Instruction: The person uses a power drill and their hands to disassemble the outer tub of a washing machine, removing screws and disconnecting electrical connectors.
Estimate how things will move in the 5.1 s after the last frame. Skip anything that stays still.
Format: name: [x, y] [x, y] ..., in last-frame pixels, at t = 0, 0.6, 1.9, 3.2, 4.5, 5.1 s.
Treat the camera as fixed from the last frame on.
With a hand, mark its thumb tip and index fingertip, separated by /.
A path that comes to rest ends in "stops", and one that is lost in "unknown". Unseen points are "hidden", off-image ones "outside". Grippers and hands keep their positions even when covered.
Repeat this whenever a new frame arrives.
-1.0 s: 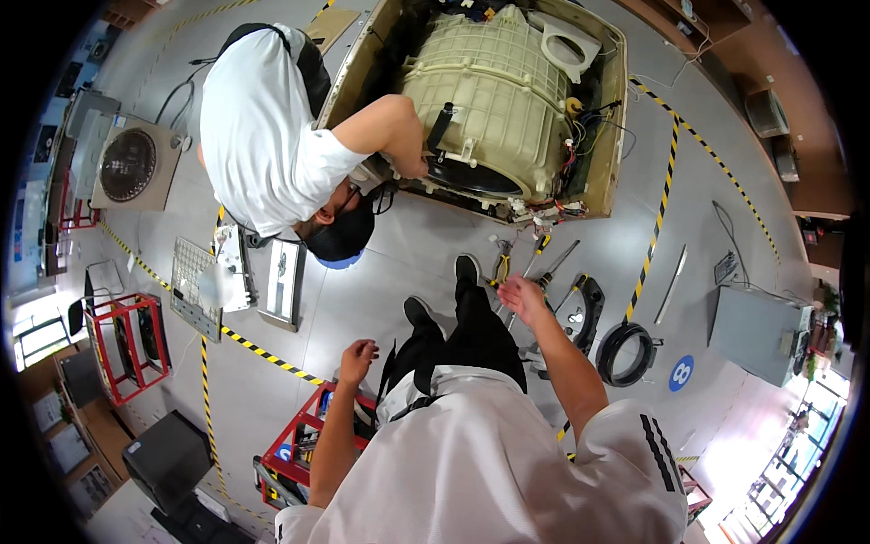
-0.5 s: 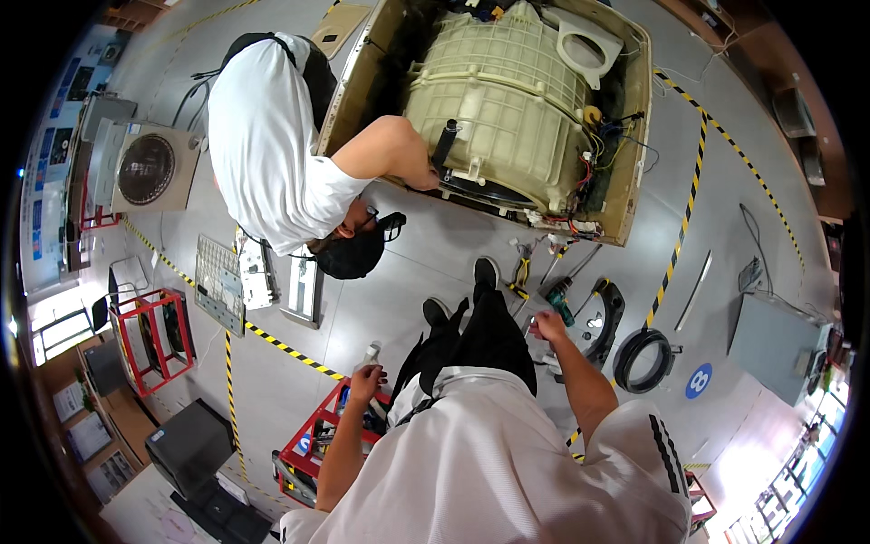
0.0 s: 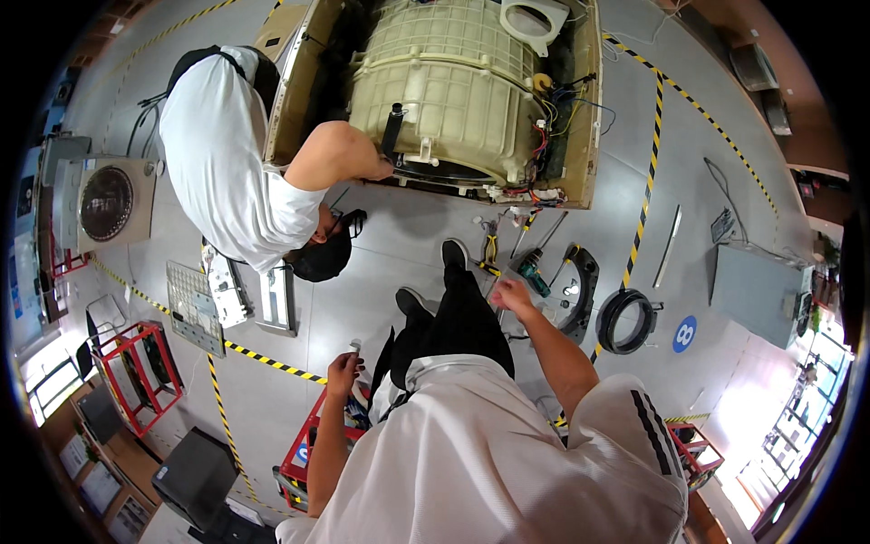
cream plastic outer tub front half: [442, 121] [442, 121] [442, 121] [442, 121] [433, 125] [411, 123]
left hand: [354, 356]/[357, 355] [358, 387]/[363, 385] [359, 380]/[363, 379] [376, 194]/[361, 187] [357, 152]/[378, 154] [359, 154]/[393, 151]
right hand: [496, 282]/[494, 285] [494, 309]/[495, 311] [522, 347]/[520, 348] [490, 193]/[488, 192] [494, 189]/[502, 193] [465, 200]/[472, 191]

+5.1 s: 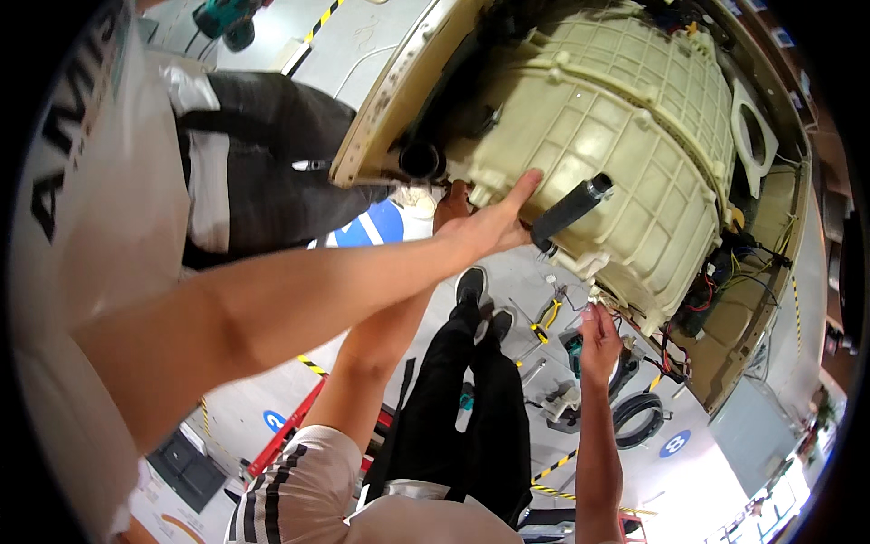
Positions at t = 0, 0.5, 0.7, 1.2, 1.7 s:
cream plastic outer tub front half: [587, 194] [585, 218] [607, 172] [589, 169] [573, 174]
left hand: [494, 193]/[540, 213] [483, 211]/[480, 188] [494, 178]/[473, 152] [502, 136]/[484, 108] [506, 152]/[484, 127]
right hand: [591, 315]/[599, 301] [595, 250]/[601, 214] [505, 168]/[506, 140] [524, 76]/[560, 65] [543, 103]/[561, 89]

